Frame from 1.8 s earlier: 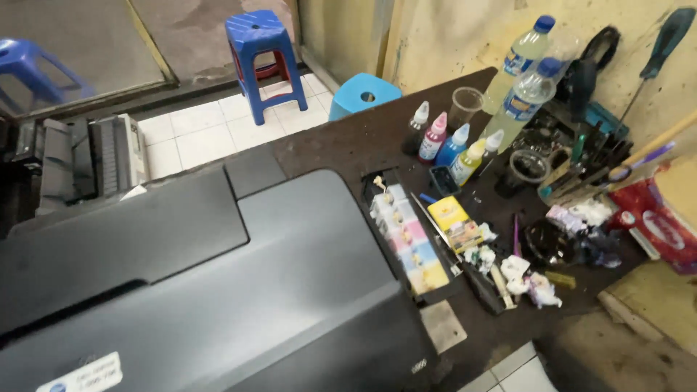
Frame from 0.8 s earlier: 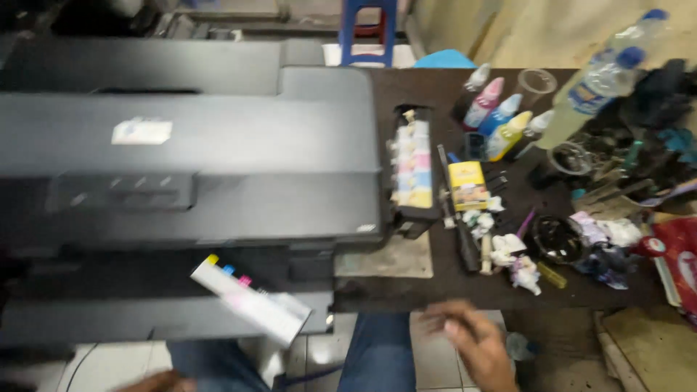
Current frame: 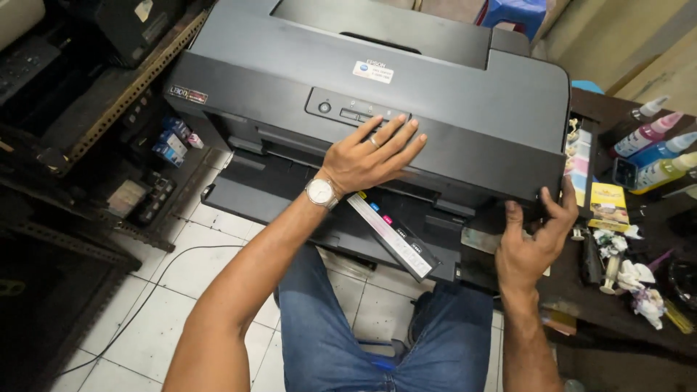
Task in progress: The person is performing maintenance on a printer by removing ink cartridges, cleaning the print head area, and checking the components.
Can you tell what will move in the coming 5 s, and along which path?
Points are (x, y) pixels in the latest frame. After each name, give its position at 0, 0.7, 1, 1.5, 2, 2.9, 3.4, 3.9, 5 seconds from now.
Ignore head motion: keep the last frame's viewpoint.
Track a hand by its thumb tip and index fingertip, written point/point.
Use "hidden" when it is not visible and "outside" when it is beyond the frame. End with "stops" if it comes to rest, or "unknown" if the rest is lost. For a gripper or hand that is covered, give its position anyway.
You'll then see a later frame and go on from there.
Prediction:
left hand: (421, 170)/(426, 136) (414, 166)/(424, 133) (413, 165)/(422, 135) (326, 142)/(295, 97) (240, 117)/(149, 87) (229, 108)/(166, 88) (229, 110)/(181, 98) (227, 109)/(178, 94) (222, 114)/(164, 81)
right hand: (515, 198)/(541, 192) (490, 200)/(541, 198) (491, 199)/(540, 196) (486, 198)/(542, 189) (482, 211)/(537, 193) (481, 212)/(534, 196) (480, 219)/(536, 200) (484, 219)/(536, 200) (484, 213)/(542, 208)

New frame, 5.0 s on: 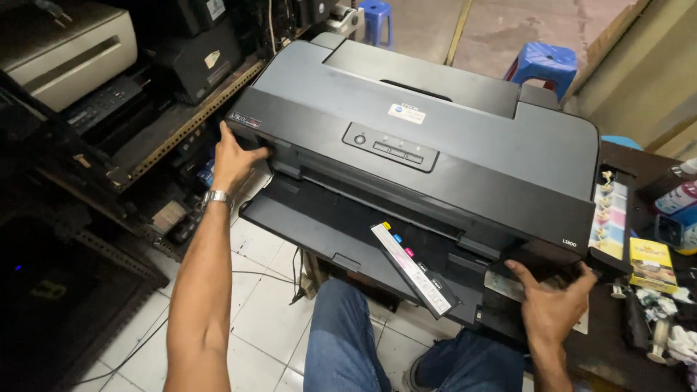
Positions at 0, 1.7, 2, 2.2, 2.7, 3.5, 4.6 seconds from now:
small notched black plastic cover: hidden hidden hidden outside outside (601, 276) (602, 264)
left hand: (269, 150)/(224, 120) (313, 210)/(306, 190) unknown
right hand: (513, 262)/(576, 262) (693, 338)/outside outside (696, 313)/outside outside (631, 299)/(642, 287) (647, 297)/(662, 287)

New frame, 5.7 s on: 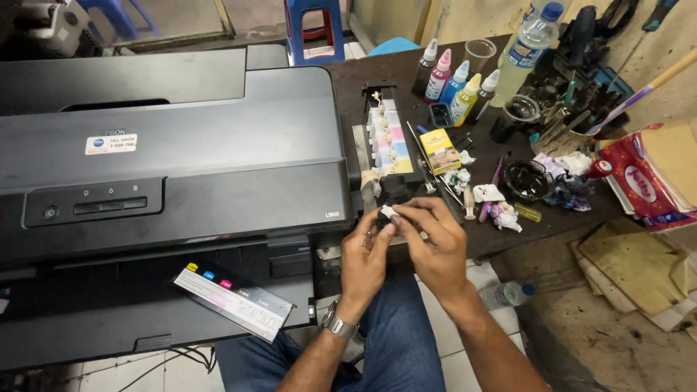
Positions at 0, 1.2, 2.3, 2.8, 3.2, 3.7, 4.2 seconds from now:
small notched black plastic cover: (393, 203) (393, 221) (386, 219) (389, 225) (387, 218) (391, 219) (398, 218)
small crumpled white tissue: (389, 212) (401, 210) (392, 220) (405, 219) (422, 209) (424, 240) (407, 246)
left hand: (389, 226)/(389, 208) (392, 236)/(395, 220) (388, 241)/(391, 226) (390, 245)/(393, 229) (384, 243)/(387, 228) (391, 246)/(392, 232) (386, 248)/(393, 232)
right hand: (400, 213)/(399, 206) (411, 219)/(401, 213) (402, 230)/(402, 217) (410, 230)/(410, 220) (433, 220)/(436, 213) (427, 252)/(423, 235) (406, 251)/(404, 241)

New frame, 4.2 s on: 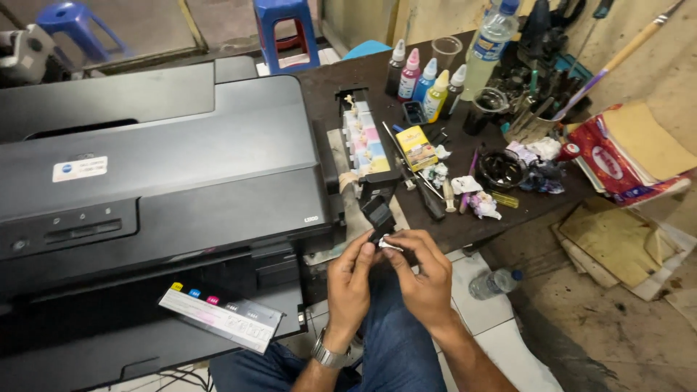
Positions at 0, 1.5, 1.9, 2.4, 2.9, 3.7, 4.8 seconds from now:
small notched black plastic cover: (379, 217) (390, 236) (389, 215) (384, 221) stops
flat square black plastic cover: (438, 135) (438, 135) (438, 135) (438, 135) (436, 135) (431, 188) (358, 272)
small crumpled white tissue: (389, 243) (460, 166) stops
left hand: (370, 247)/(376, 231) (377, 250)/(378, 237) (383, 255)/(372, 229) (383, 268)/(375, 244) (378, 307)/(380, 293) (374, 284)/(372, 256) (345, 278)/(349, 259)
right hand: (389, 248)/(386, 238) (401, 243)/(401, 237) (391, 234)/(392, 226) (452, 148)/(452, 143) (432, 142)/(460, 129) (450, 180)/(445, 183) (386, 269)/(384, 277)

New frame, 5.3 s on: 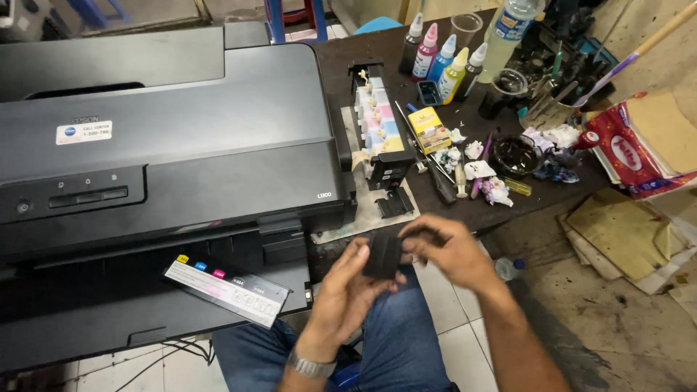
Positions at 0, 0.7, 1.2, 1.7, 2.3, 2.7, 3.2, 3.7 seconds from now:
flat square black plastic cover: (383, 254) (365, 242) (357, 237) (372, 231) (357, 240) (345, 240) (339, 243) (349, 242)
larger crumpled white tissue: (479, 170) (417, 199) (357, 227) (370, 234) (389, 231) (362, 233) (347, 276) (368, 225)
left hand: (365, 248)/(381, 242) (348, 238)/(364, 207) (358, 242)/(355, 211) (369, 248)/(365, 220) (345, 245)/(352, 209) (342, 246)/(343, 211) (333, 249)/(336, 218) (349, 252)/(351, 218)
right hand: (410, 235)/(406, 234) (476, 161)/(483, 149) (367, 240)/(364, 218) (379, 245)/(378, 232) (400, 237)/(402, 221) (372, 248)/(361, 230) (359, 283)/(351, 269) (372, 243)/(370, 229)

